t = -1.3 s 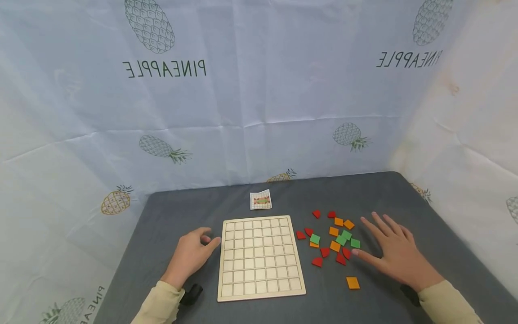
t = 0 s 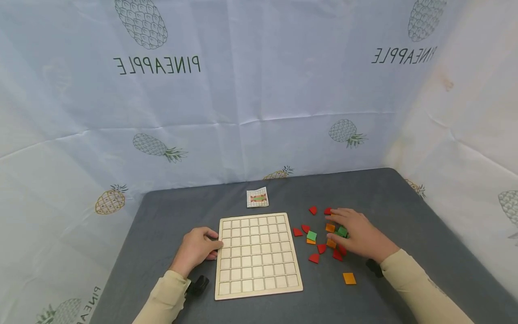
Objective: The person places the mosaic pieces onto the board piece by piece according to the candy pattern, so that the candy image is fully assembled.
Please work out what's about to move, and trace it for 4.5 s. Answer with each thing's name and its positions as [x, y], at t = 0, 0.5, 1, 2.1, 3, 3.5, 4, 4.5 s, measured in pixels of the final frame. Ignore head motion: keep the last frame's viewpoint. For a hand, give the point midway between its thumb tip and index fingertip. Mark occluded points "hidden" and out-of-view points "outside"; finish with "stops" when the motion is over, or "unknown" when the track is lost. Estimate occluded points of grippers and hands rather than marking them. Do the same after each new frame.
red quarter-circle tile: [328, 212] [327, 211] [327, 211] [316, 211] [283, 234] stops
right hand: [329, 230] [326, 210] [329, 214] [318, 216] [284, 240] stops

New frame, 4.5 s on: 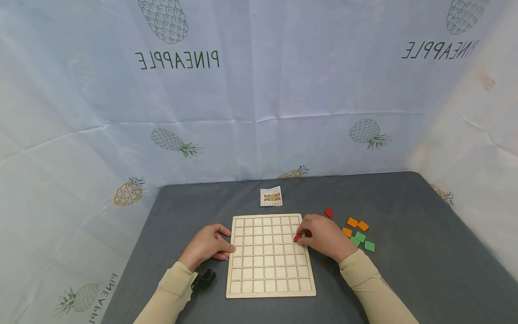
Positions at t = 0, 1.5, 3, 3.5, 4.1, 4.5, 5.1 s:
orange square tile: [363, 226] hidden [365, 225] [345, 225] [307, 239] [302, 246] [300, 247]
right hand: [299, 243] [335, 237] [369, 232] [347, 232] [310, 246] [304, 252] [301, 254]

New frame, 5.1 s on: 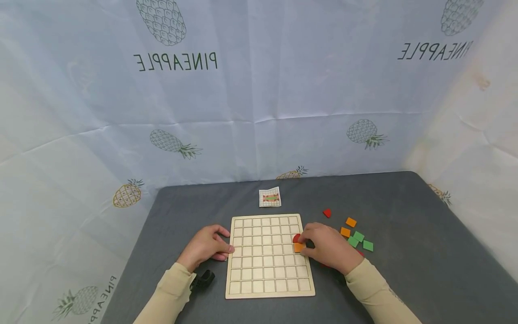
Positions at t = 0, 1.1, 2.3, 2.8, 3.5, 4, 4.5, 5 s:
red quarter-circle tile: [359, 255] [359, 255] [359, 255] [359, 255] [359, 255] [358, 252] [359, 252] [343, 245]
right hand: [300, 254] [318, 243] [349, 243] [359, 251] [360, 260] [360, 262] [360, 262] [343, 255]

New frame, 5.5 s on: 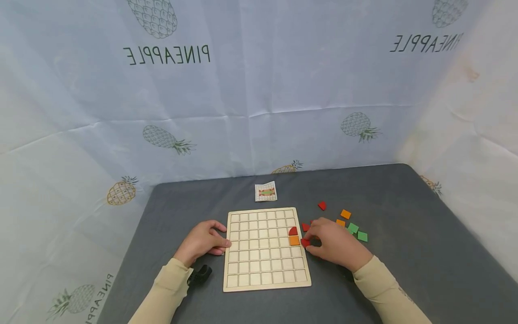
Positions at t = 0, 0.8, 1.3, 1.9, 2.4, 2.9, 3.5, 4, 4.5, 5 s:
red quarter-circle tile: [305, 242] [296, 249] stops
red quarter-circle tile: [322, 205] [322, 205] [322, 205] [322, 205] [322, 205] [322, 205] [322, 205] [321, 205] [314, 207] [295, 219]
right hand: [308, 250] [299, 257] [299, 256] [298, 256] [301, 252] [319, 231] [325, 208] [322, 211] [314, 212] [296, 225]

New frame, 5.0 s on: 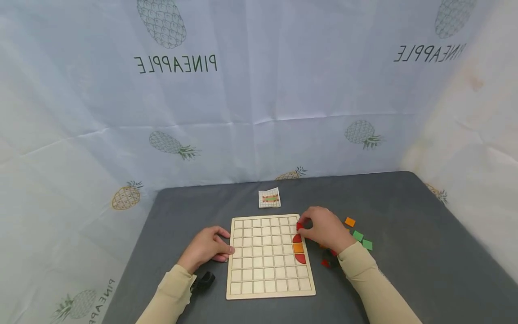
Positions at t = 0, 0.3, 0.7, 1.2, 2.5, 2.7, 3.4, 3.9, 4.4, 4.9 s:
red quarter-circle tile: [299, 226] [290, 232] [287, 237] stops
right hand: [300, 232] [290, 238] [287, 243] [286, 243] [309, 237] [332, 238] [369, 252] [368, 251] [338, 244] [326, 243]

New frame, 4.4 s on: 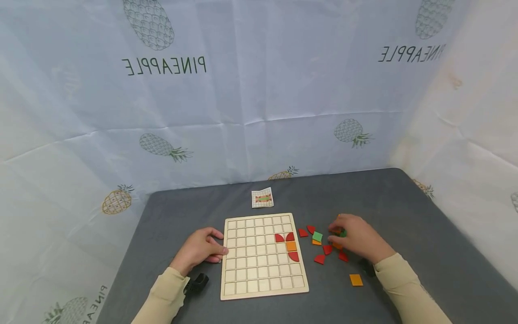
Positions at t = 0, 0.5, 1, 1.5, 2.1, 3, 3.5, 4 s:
green square tile: [317, 237] [317, 236] [315, 234] [288, 239] [280, 246] stops
right hand: [330, 240] [318, 241] [316, 239] [288, 245] [281, 251] [281, 250] [284, 249] [320, 249]

